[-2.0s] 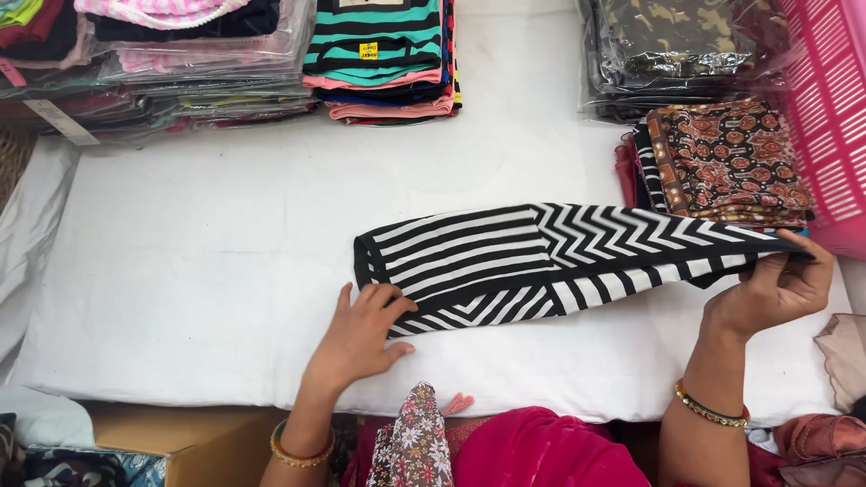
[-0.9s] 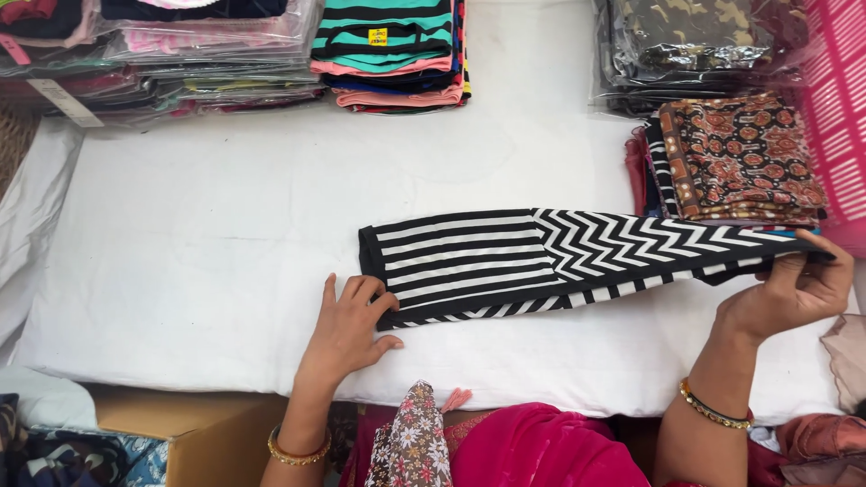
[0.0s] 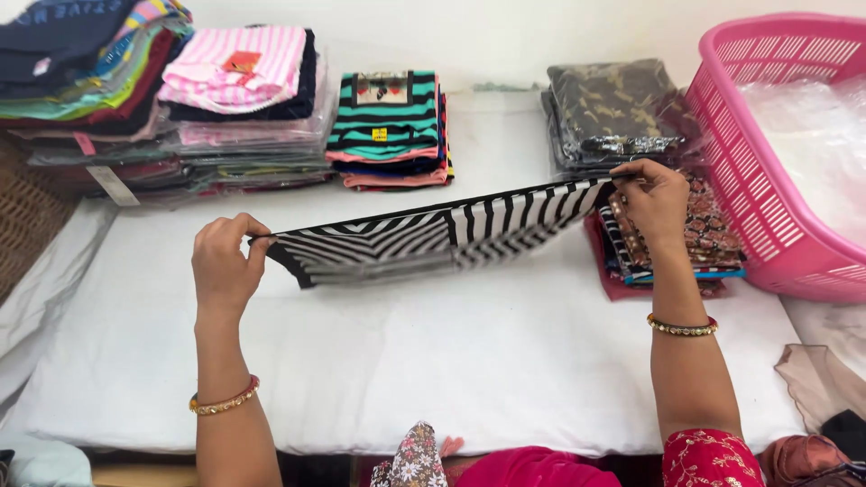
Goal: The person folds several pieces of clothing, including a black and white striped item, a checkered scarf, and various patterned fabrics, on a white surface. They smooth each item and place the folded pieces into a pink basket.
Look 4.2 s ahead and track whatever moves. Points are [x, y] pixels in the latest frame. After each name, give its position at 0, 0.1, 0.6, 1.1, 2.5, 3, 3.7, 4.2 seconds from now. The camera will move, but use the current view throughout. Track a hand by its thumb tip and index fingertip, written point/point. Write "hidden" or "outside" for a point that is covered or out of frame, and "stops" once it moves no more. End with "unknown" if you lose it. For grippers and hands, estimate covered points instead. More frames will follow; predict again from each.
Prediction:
black and white striped scarf: [447, 237] [439, 214] [438, 269] [427, 275] [403, 272] [366, 290] [358, 286] [374, 282]
left hand: [271, 238]/[262, 239] [265, 236]/[257, 237] [290, 332]/[285, 328] [366, 271]/[373, 251] [395, 279]/[379, 236] [307, 301]/[307, 263] [310, 300]/[276, 293] [325, 272]/[305, 241]
right hand: [617, 177]/[613, 172] [625, 176]/[618, 169] [592, 259]/[581, 250] [507, 244]/[498, 234] [409, 320]/[388, 313] [460, 299]/[442, 281] [464, 299]/[449, 286] [465, 300]/[455, 295]

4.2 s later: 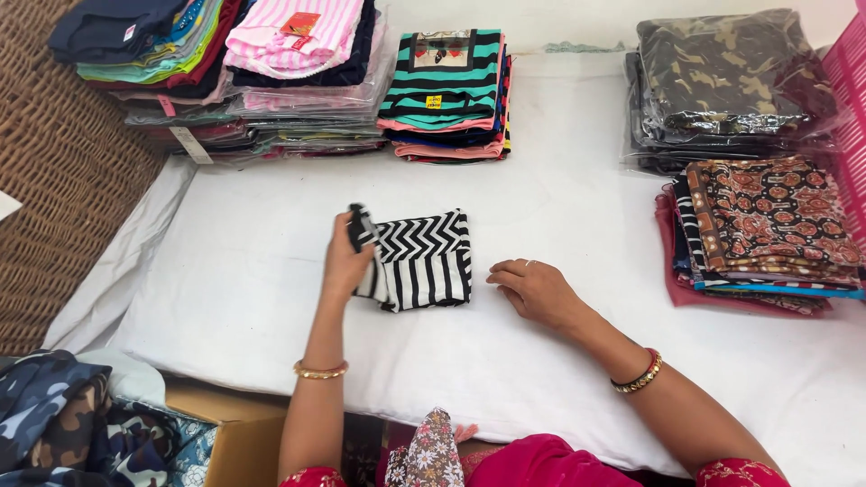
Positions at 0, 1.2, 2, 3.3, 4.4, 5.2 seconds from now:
black and white striped scarf: [417, 260] [439, 262] [552, 319] [757, 197] stops
left hand: [371, 245]/[355, 215] [418, 278]/[435, 255] [525, 305]/[520, 235] [777, 232]/[821, 193] [578, 320]/[611, 272] [557, 321]/[582, 276]
right hand: [503, 288]/[493, 282] [505, 284]/[492, 271] [578, 318]/[577, 308] [731, 255]/[788, 207] outside outside

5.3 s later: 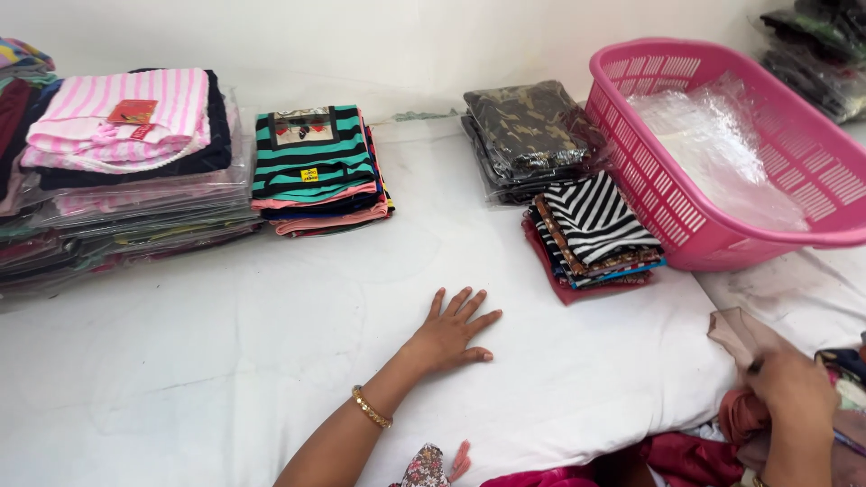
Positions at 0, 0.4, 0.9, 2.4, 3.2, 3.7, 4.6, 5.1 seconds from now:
black and white checkered scarf: [758, 365] [734, 380] [549, 320] [456, 298] [438, 305] [391, 275] [395, 333] [399, 329]
left hand: [494, 359]/[498, 313] [492, 359]/[497, 314] [445, 332]/[446, 278] [402, 304]/[403, 300] [354, 285]/[368, 267] [186, 262]/[205, 238] [208, 445]/[222, 422] [225, 391]/[225, 389]
right hand: [743, 367]/[756, 361] [738, 364]/[743, 362] [485, 272]/[477, 260] [448, 343]/[447, 317] [472, 314]/[470, 286] [544, 218]/[520, 198] [540, 322]/[529, 316] [538, 301]/[537, 298]

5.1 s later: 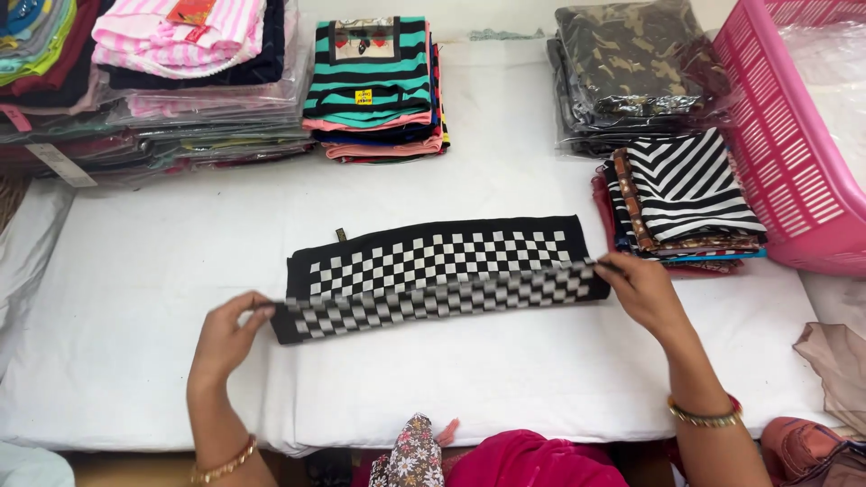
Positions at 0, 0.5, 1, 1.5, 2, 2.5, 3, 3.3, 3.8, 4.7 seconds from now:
black and white checkered scarf: [440, 277] [432, 260] [439, 256] [436, 258] [430, 258] [407, 255] [399, 257] [399, 260] [386, 261] [403, 260]
left hand: [271, 309]/[272, 307] [287, 257]/[276, 253] [432, 296]/[430, 252] [329, 276]/[312, 242] [487, 308]/[493, 259] [406, 211]/[424, 202] [424, 253]/[404, 193] [409, 272]/[398, 214] [306, 288]/[263, 261] [346, 245]/[328, 222]
right hand: [598, 273]/[598, 268] [564, 222]/[570, 214] [468, 278]/[465, 232] [544, 238]/[552, 204] [553, 264]/[575, 206] [483, 232]/[480, 171] [469, 259]/[459, 219] [467, 267]/[460, 238] [432, 334]/[416, 284] [478, 277]/[475, 241]

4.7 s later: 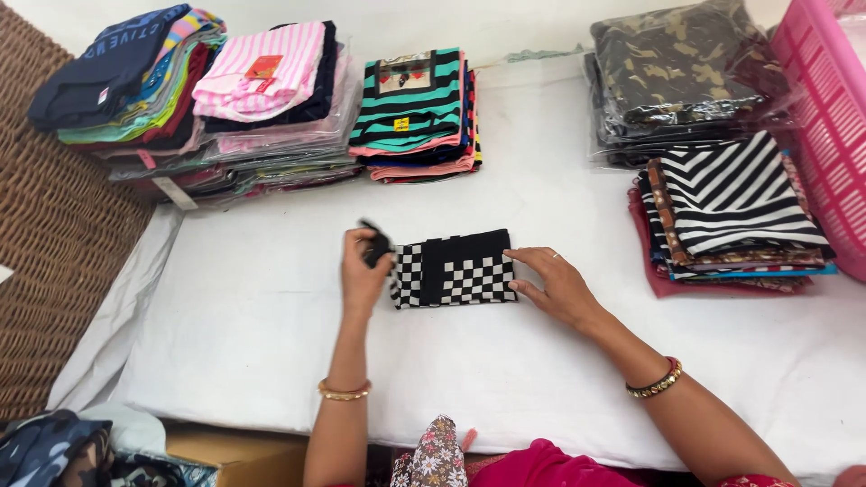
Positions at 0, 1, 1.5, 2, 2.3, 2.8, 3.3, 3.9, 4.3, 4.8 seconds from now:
black and white checkered scarf: [440, 269] [462, 265] [461, 266] [438, 285] [426, 285] [480, 276] [613, 210] [624, 214] [651, 200] [614, 208]
left hand: [389, 256]/[372, 235] [499, 276]/[505, 245] [506, 285]/[501, 244] [486, 270]/[466, 229] [444, 249]/[428, 218] [427, 249]/[414, 223] [435, 253]/[431, 233] [439, 254]/[438, 240] [443, 261]/[443, 246] [448, 260]/[446, 241]
right hand: [508, 287]/[507, 252] [521, 274]/[518, 254] [523, 268]/[521, 253] [495, 272]/[511, 246] [487, 267]/[499, 262] [644, 198]/[642, 179] [755, 228]/[727, 214] [681, 199]/[697, 146] [674, 219]/[693, 168] [748, 246]/[761, 229]

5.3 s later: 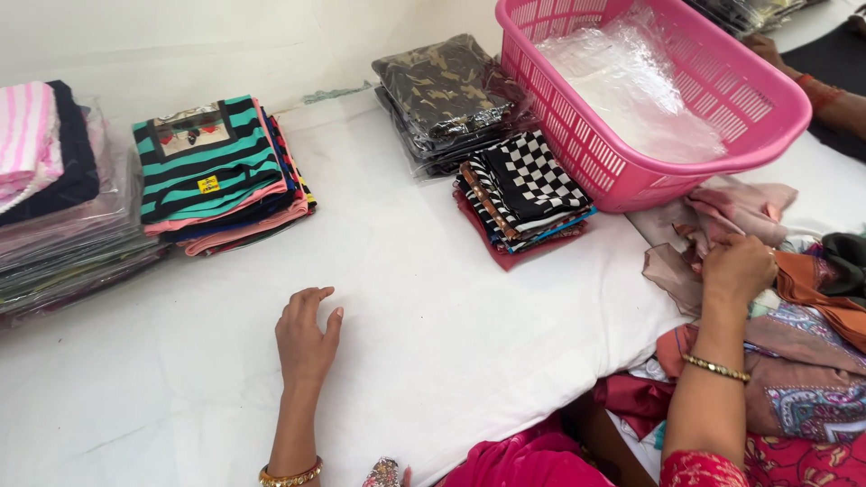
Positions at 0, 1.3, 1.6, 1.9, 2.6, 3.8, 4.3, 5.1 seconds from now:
pink tasseled scarf: [737, 216] [476, 407] [463, 304] [417, 380] [217, 224] [308, 347] [297, 329] [329, 363]
left hand: [338, 312]/[328, 294] [410, 355]/[407, 294] [368, 326]/[366, 316] [257, 374]/[221, 354] outside [181, 476]/[175, 467] outside/[252, 441] outside/[216, 470]
right hand: [724, 245]/[727, 239] [544, 242]/[536, 247] [582, 113]/[572, 112] [638, 37]/[625, 33] outside [487, 266]/[480, 264] [493, 311]/[459, 295] [502, 312]/[489, 294]

